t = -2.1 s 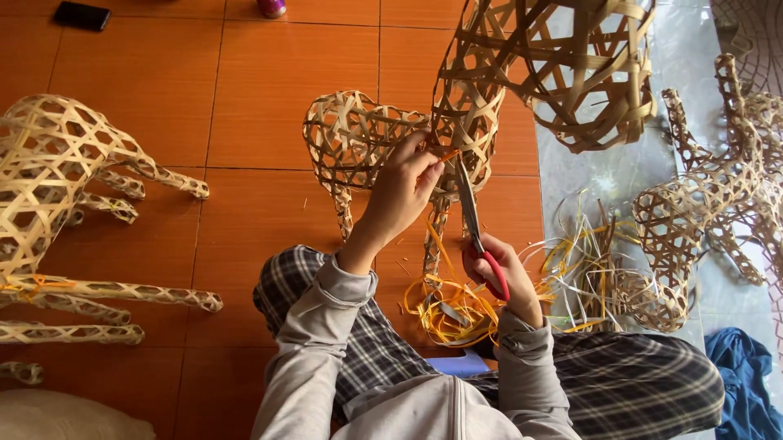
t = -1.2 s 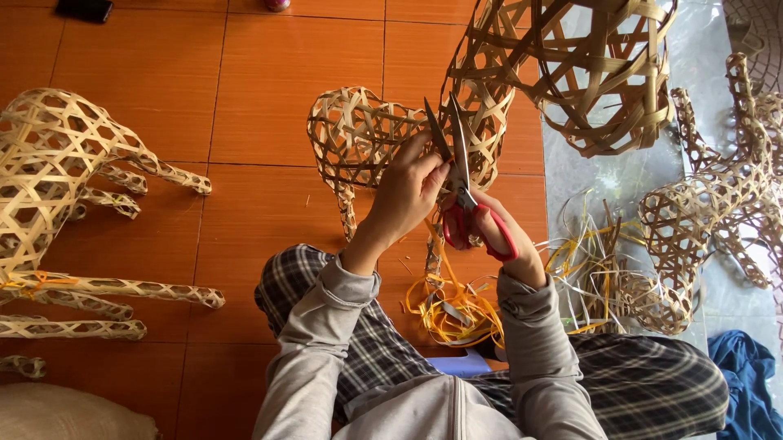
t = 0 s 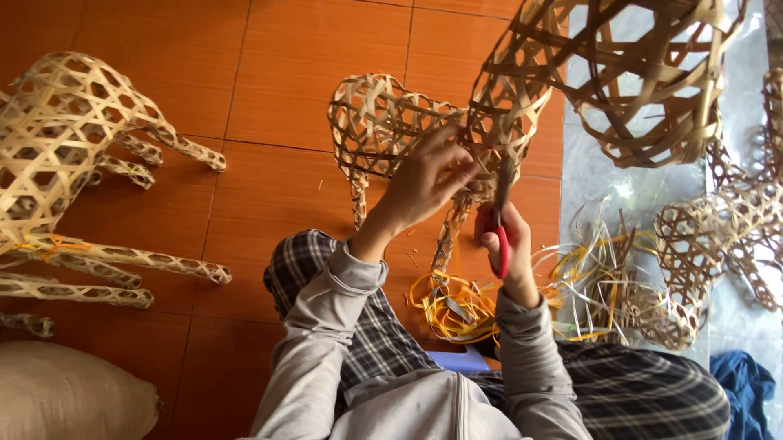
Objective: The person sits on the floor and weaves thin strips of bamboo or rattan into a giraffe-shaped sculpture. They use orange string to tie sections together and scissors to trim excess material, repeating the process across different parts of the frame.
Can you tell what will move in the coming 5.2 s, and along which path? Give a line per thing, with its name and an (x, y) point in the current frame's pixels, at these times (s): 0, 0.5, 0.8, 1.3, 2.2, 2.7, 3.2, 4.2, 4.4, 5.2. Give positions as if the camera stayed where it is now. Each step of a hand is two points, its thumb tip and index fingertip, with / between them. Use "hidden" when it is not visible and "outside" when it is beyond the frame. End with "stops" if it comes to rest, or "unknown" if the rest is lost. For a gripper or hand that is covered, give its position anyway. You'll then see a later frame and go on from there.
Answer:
woven bamboo giraffe sculpture: (499, 116) (495, 133) (495, 135) (497, 157) (524, 146) (512, 134) (503, 129) (465, 168) (465, 173) (466, 127)
red-handled scissors: (499, 214) (512, 277) (570, 287) stops
left hand: (473, 167)/(466, 167) (461, 159)/(459, 123) (460, 156)/(456, 111) (451, 156)/(455, 116) (471, 187)/(456, 130) (451, 178)/(445, 120) (446, 187)/(449, 160) (426, 184)/(430, 178) (407, 186)/(414, 172) (436, 189)/(418, 194)
right hand: (490, 233)/(480, 214) (496, 280)/(506, 283) (490, 256)/(498, 257) (468, 239)/(499, 202) (502, 205)/(502, 194) (483, 196)/(490, 176) (478, 203)/(483, 189) (500, 203)/(498, 192) (501, 209)/(504, 196) (465, 215)/(474, 199)

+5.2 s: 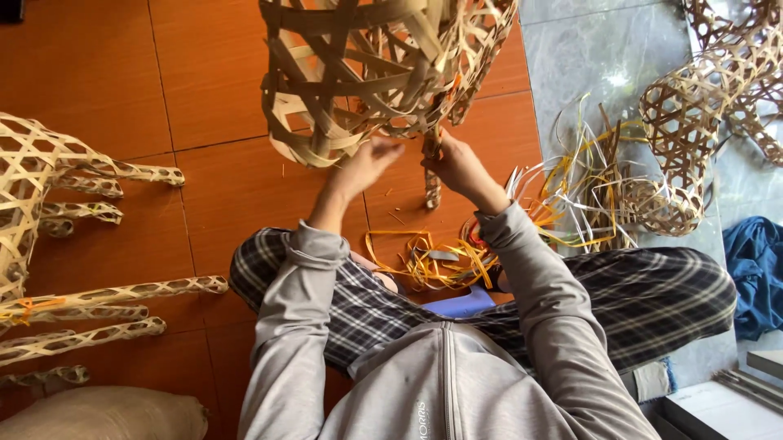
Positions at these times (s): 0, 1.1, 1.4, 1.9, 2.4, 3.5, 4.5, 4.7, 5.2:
woven bamboo giraffe sculpture: (398, 67) (299, 60) (323, 107) (328, 142) (370, 162) (361, 134) (359, 80) (353, 79) (367, 88)
red-handled scissors: (489, 220) (499, 202) (468, 200) (427, 220) (444, 191) (443, 179) (452, 174) (454, 174) (459, 179)
left hand: (388, 143)/(374, 154) (320, 109)/(333, 115) (323, 117)/(331, 120) (323, 100)/(332, 102) (288, 166)/(299, 166) (341, 110)/(355, 109) (374, 120)/(396, 123) (376, 123)/(398, 129) (365, 122)/(384, 132)
right hand: (422, 162)/(426, 142) (489, 202)/(502, 201) (463, 200)/(457, 201) (413, 228)/(412, 223) (423, 190)/(400, 183) (418, 207)/(414, 176) (440, 164)/(445, 164) (440, 161)/(445, 154) (440, 163)/(443, 155)

